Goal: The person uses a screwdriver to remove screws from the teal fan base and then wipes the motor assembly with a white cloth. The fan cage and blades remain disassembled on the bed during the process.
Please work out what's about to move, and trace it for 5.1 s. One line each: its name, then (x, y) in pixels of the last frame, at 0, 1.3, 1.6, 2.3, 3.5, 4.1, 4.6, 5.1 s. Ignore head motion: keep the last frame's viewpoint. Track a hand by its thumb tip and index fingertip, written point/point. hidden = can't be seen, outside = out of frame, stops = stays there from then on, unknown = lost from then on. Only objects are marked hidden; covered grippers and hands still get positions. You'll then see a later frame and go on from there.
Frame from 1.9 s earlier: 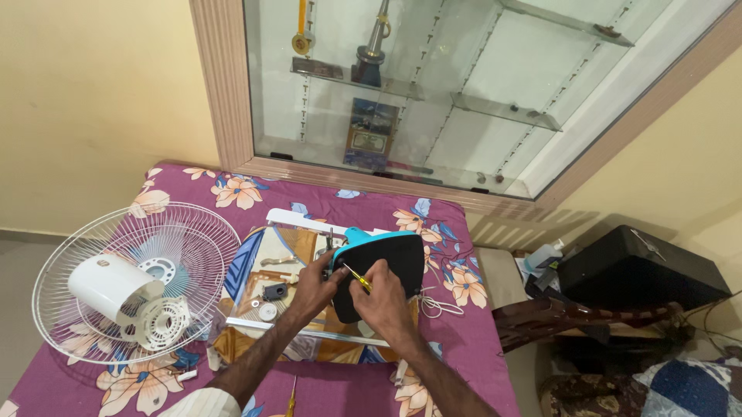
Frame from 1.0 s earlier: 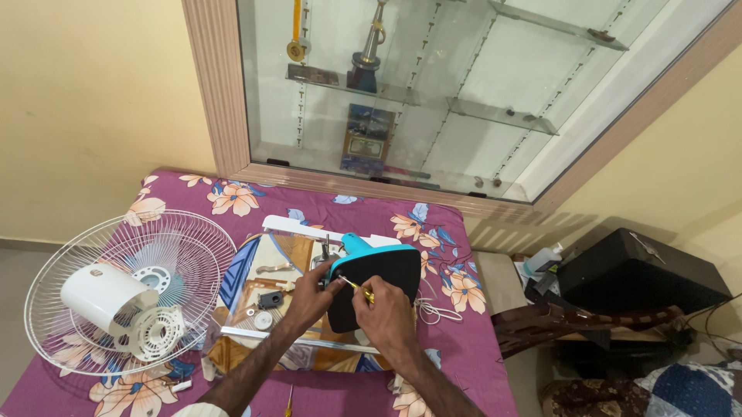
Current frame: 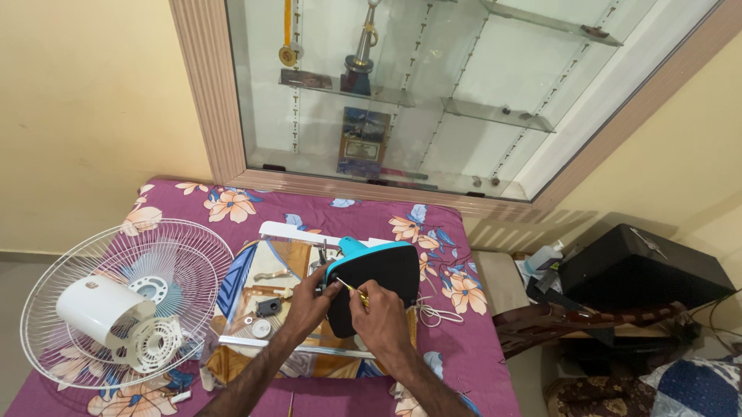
yellow-handled screwdriver: (361, 297) (348, 289) (346, 289) (345, 289) (345, 289) (350, 295) (346, 288) (356, 297)

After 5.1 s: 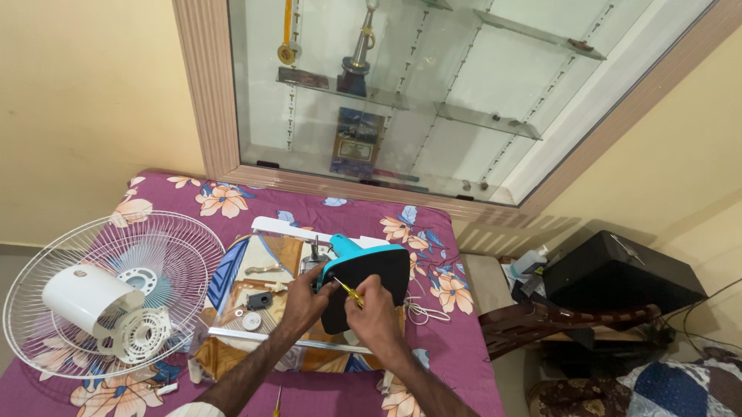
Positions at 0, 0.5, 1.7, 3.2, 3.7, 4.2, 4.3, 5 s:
teal fan base: (365, 275) (366, 276) (361, 279) (390, 275) (397, 278) (398, 289) (392, 292) (361, 290)
yellow-handled screwdriver: (352, 294) (343, 289) (351, 303) (384, 351) (418, 307) (422, 306) (420, 307) (391, 311)
left hand: (336, 284)/(332, 262) (336, 284)/(332, 262) (337, 290)/(335, 268) (372, 303)/(360, 284) (386, 323)/(369, 302) (380, 326)/(372, 298) (367, 323)/(357, 301) (266, 316)/(252, 298)
right hand: (349, 297)/(360, 295) (345, 292)/(357, 308) (355, 293)/(345, 306) (369, 350)/(377, 357) (402, 305)/(410, 313) (398, 317)/(413, 309) (396, 318)/(411, 310) (364, 318)/(380, 310)

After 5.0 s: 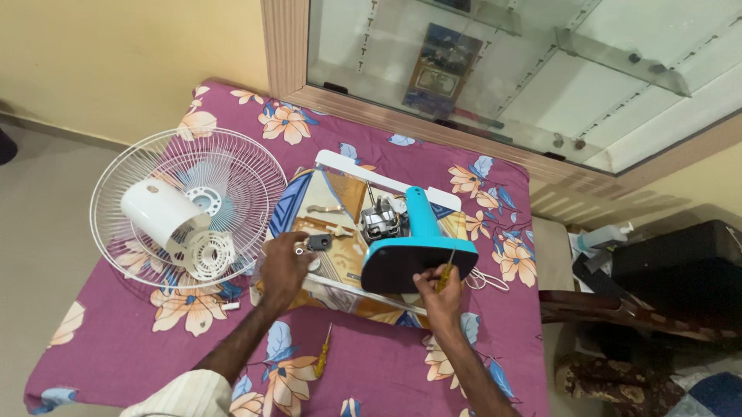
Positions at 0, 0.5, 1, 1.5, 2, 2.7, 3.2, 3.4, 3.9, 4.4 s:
yellow-handled screwdriver: (445, 276) (449, 294) (452, 308) (425, 314) (444, 321) (512, 353) (514, 354) (515, 372) (508, 364) (478, 333)
left hand: (317, 256)/(306, 236) (303, 245)/(303, 241) (292, 247)/(294, 239) (343, 297)/(353, 282) (410, 314)/(411, 306) (457, 348)/(467, 328) (476, 364)/(475, 345) (471, 356)/(471, 339) (461, 356)/(461, 343) (428, 353)/(430, 344)
right hand: (416, 276)/(434, 272) (421, 296)/(438, 292) (424, 313)/(438, 311) (399, 317)/(406, 314) (421, 316)/(413, 318) (484, 348)/(488, 339) (491, 353)/(495, 348) (500, 377)/(498, 368) (497, 376)/(492, 356) (468, 338)/(463, 339)

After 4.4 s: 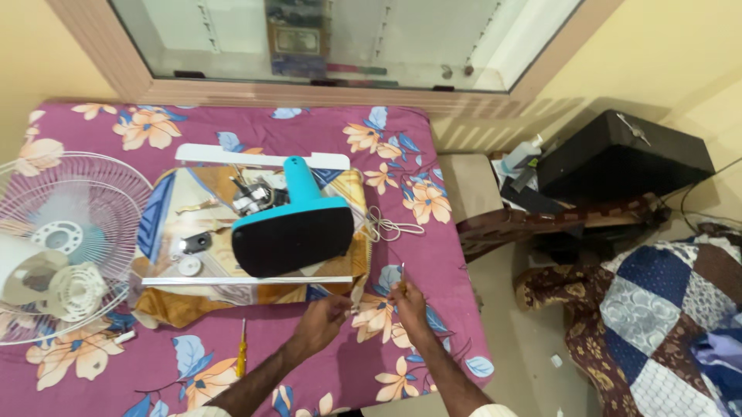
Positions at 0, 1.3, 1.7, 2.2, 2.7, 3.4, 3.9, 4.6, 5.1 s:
teal fan base: (294, 227) (372, 219) (391, 222) (402, 215) (402, 216) (405, 163) (407, 210) (403, 216) (399, 219)
yellow-handled screwdriver: (403, 278) (405, 232) (445, 225) (453, 219) (448, 208) (446, 209) (468, 218) (454, 218) (451, 223)
metal fan motor assembly: (254, 199) (254, 199) (254, 199) (254, 199) (254, 199) (254, 199) (254, 199) (254, 199) (268, 206)
left hand: (349, 312)/(351, 303) (357, 271)/(351, 244) (347, 293)/(345, 279) (311, 297)/(309, 287) (286, 266)/(279, 255) (327, 233)/(318, 213) (340, 220)/(338, 202) (350, 229)/(358, 214) (332, 218)/(337, 224)
right hand: (394, 285)/(391, 288) (352, 232)/(390, 236) (406, 238)/(411, 232) (423, 242)/(426, 233) (416, 227)/(448, 216) (418, 199)/(442, 205) (430, 220)/(452, 213) (421, 231)/(443, 223) (415, 236)/(441, 223)

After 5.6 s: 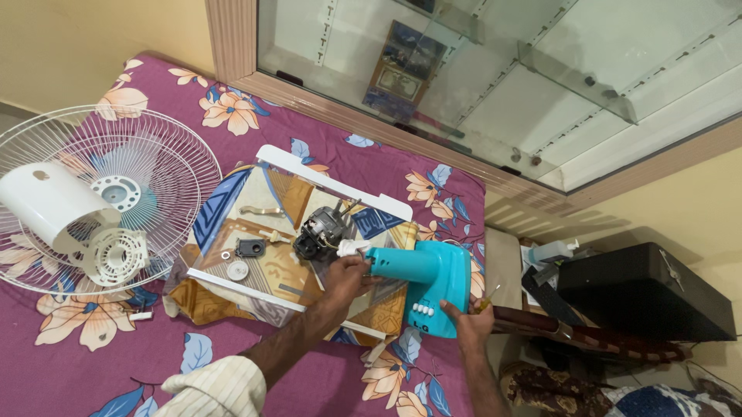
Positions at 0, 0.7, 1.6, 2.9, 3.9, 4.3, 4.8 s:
teal fan base: (432, 280) (467, 255) (471, 240) (429, 282) (428, 290) stops
yellow-handled screwdriver: (485, 303) (509, 312) (502, 306) hidden (403, 252) (400, 251) (416, 247)
left hand: (367, 264)/(369, 266) (369, 260)/(372, 240) (374, 257)/(376, 234) (388, 265)/(372, 250) stops
right hand: (444, 302)/(471, 301) (469, 293)/(498, 304) (476, 282)/(496, 299) (457, 274)/(466, 270) (394, 255)/(393, 245) (395, 255)/(392, 245) (410, 251)/(408, 240)

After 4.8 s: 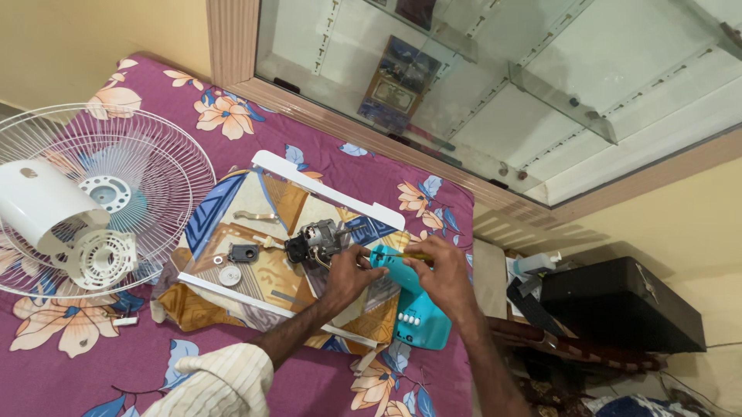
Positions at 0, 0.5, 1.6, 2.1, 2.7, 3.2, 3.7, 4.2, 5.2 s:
teal fan base: (420, 299) (420, 299) (420, 299) (420, 299) (430, 293) (431, 297) (427, 302) (426, 301) (430, 321)
yellow-handled screwdriver: (413, 256) (425, 266) (441, 274) (425, 283) (405, 285) (432, 283) (443, 285) (442, 286) (403, 294)
left hand: (385, 272)/(369, 257) (385, 272)/(369, 256) (382, 260)/(374, 262) (382, 259)/(373, 265) (382, 265)/(372, 269) (411, 269)/(402, 274) (410, 272)/(409, 261) (412, 294)/(420, 268) (388, 292)/(392, 255)
right hand: (407, 260)/(405, 249) (414, 271)/(416, 260) (434, 272)/(435, 268) (414, 285)/(414, 269) (382, 287)/(392, 251) (412, 291)/(415, 251) (420, 295)/(419, 256) (419, 295)/(417, 255) (391, 293)/(411, 262)

